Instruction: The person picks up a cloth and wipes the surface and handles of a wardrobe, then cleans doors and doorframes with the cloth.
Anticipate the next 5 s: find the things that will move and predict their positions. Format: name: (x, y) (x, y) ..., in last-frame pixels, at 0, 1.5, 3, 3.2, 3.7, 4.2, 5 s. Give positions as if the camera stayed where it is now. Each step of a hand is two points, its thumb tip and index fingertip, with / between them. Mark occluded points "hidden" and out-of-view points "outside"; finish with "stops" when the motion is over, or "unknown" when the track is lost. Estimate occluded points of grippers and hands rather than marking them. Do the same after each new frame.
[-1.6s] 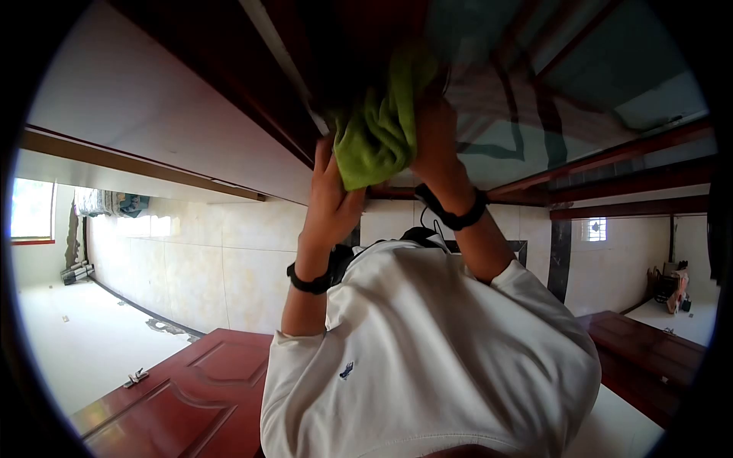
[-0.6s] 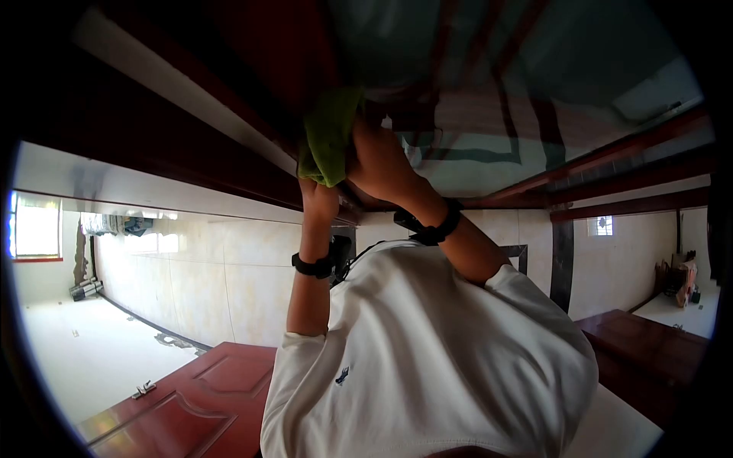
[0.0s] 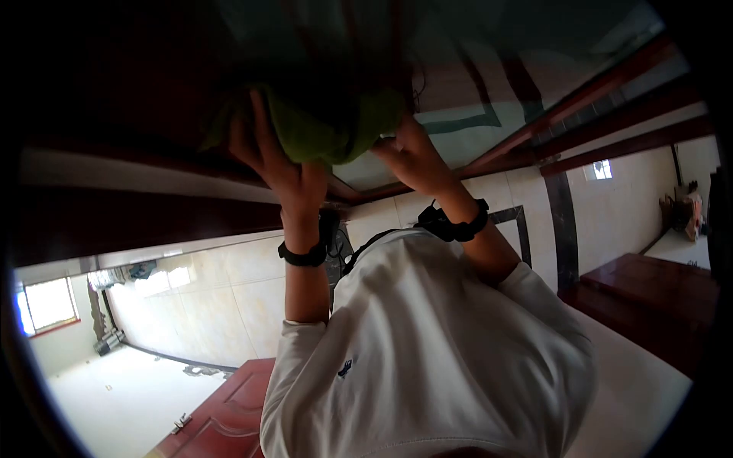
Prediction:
green cleaning cloth: (321, 126) (522, 108) (546, 118) (514, 116) (437, 105) (423, 110) (409, 133)
left hand: (312, 130)/(260, 94) (508, 117)/(505, 113) (518, 115)/(509, 128) (480, 120)/(481, 129) (388, 126)/(400, 126) (379, 130)/(388, 132) (405, 134)/(400, 119)
right hand: (365, 142)/(362, 110) (545, 103)/(559, 92) (567, 108)/(581, 98) (515, 121)/(535, 103) (437, 118)/(419, 100) (434, 119)/(414, 99) (425, 140)/(418, 112)

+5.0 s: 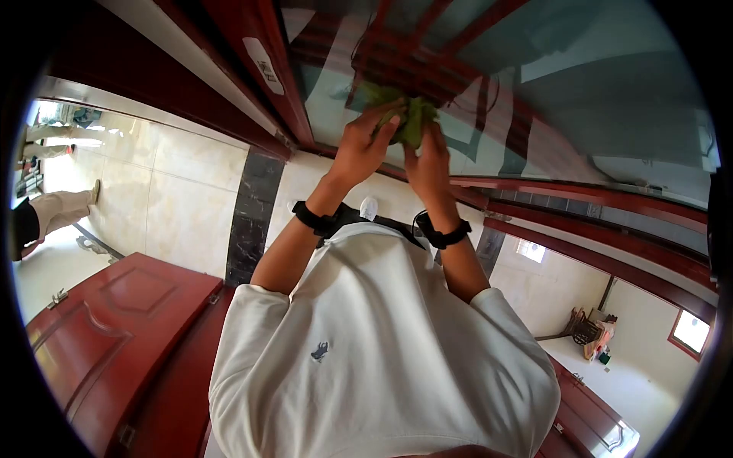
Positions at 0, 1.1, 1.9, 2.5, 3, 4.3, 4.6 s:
green cleaning cloth: (405, 116) (351, 99) (363, 18) (292, 9) (129, 98) (109, 103) (113, 117)
left hand: (402, 114)/(407, 98) (316, 106)/(313, 95) (306, 66)/(311, 32) (289, 63)/(295, 51) (125, 135)/(104, 119) (120, 114)/(98, 99) (119, 123)/(100, 109)
right hand: (414, 131)/(427, 103) (388, 91)/(392, 62) (385, 12)/outside (293, 7)/outside (156, 86)/(150, 55) (141, 161)/(140, 122) (135, 156)/(141, 128)

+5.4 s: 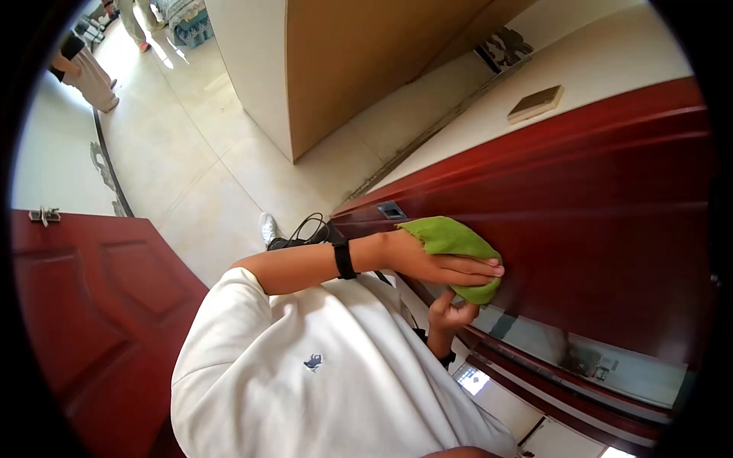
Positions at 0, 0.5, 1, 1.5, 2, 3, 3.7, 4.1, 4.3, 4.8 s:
green cleaning cloth: (458, 250) (454, 183) (310, 55) (314, 1) (317, 25) (251, 19) (240, 9) outside outside outside
left hand: (461, 278)/(495, 275) (413, 160)/(431, 148) (285, 48)/(285, 34) outside outside outside (232, 17)/(236, 23) outside outside outside
right hand: (448, 283)/(475, 269) (457, 233)/(487, 216) (304, 77)/(337, 55) (274, 17)/outside (292, 33)/(301, 14) (240, 21)/(249, 9) outside outside outside outside

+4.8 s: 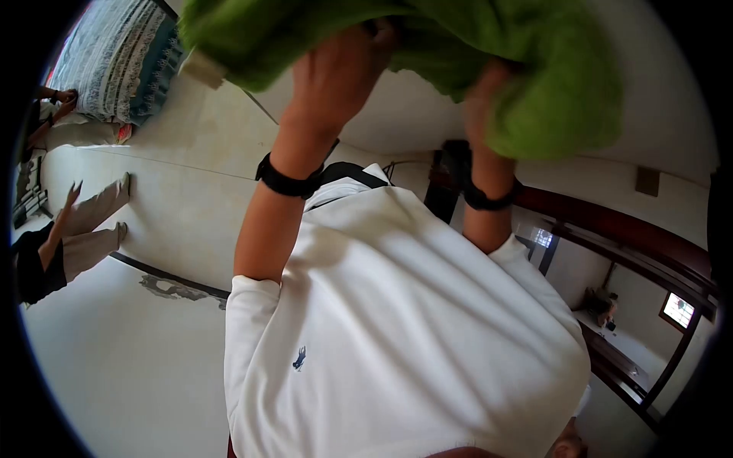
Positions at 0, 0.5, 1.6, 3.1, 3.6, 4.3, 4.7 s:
green cleaning cloth: (435, 46) (370, 98) (481, 93) (231, 23) (258, 11) (216, 27) (232, 66)
left hand: (379, 47)/(371, 17) (351, 96)/(339, 85) (444, 117)/(439, 89) (191, 12)/outside (223, 12)/(225, 2) (213, 54)/(228, 21) (224, 54)/(238, 29)
right hand: (472, 66)/(478, 42) (393, 119)/(389, 103) (478, 135)/(496, 109) (257, 54)/(252, 29) (268, 44)/(271, 14) (201, 48)/(230, 18) (230, 74)/(249, 61)

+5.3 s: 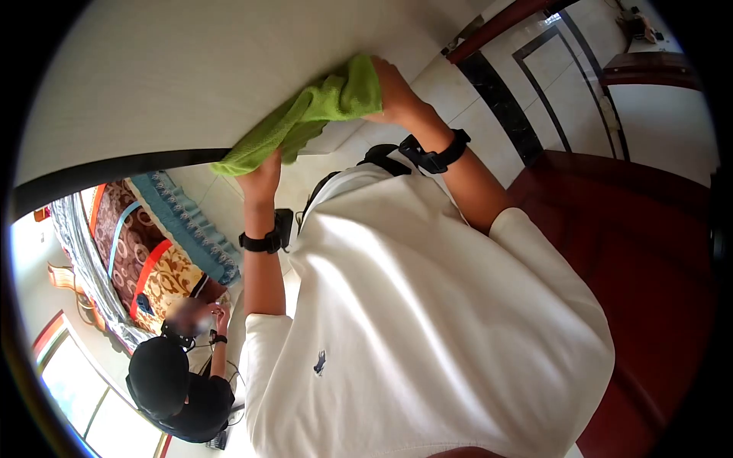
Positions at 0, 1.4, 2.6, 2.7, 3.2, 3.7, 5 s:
green cleaning cloth: (307, 114) (389, 62) (458, 29) (459, 27) outside outside outside
left hand: (276, 136)/(253, 120) (326, 108)/(327, 89) (475, 30)/(467, 11) (474, 29)/(466, 12) (494, 22)/(491, 15) (519, 14)/(515, 4) outside
right hand: (338, 97)/(338, 78) (404, 54)/(394, 25) (453, 34)/(452, 23) (454, 33)/(453, 21) outside outside outside

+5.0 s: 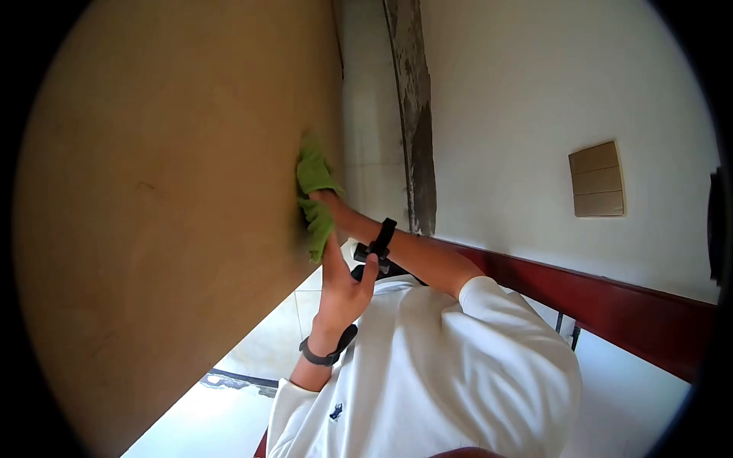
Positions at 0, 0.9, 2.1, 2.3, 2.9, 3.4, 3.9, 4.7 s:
green cleaning cloth: (315, 192) (288, 33) outside outside outside (247, 60) outside (414, 131)
left hand: (369, 251)/(328, 217) (256, 369)/(249, 362) (355, 59)/(313, 38) (352, 63)/(318, 51) (299, 36)/(280, 21) (301, 126)/(291, 110) outside (426, 201)/(396, 205)
right hand: (303, 190)/(297, 180) (245, 92)/(236, 47) outside (286, 3)/outside outside (239, 61)/(193, 28) (274, 10)/outside (377, 125)/(352, 104)

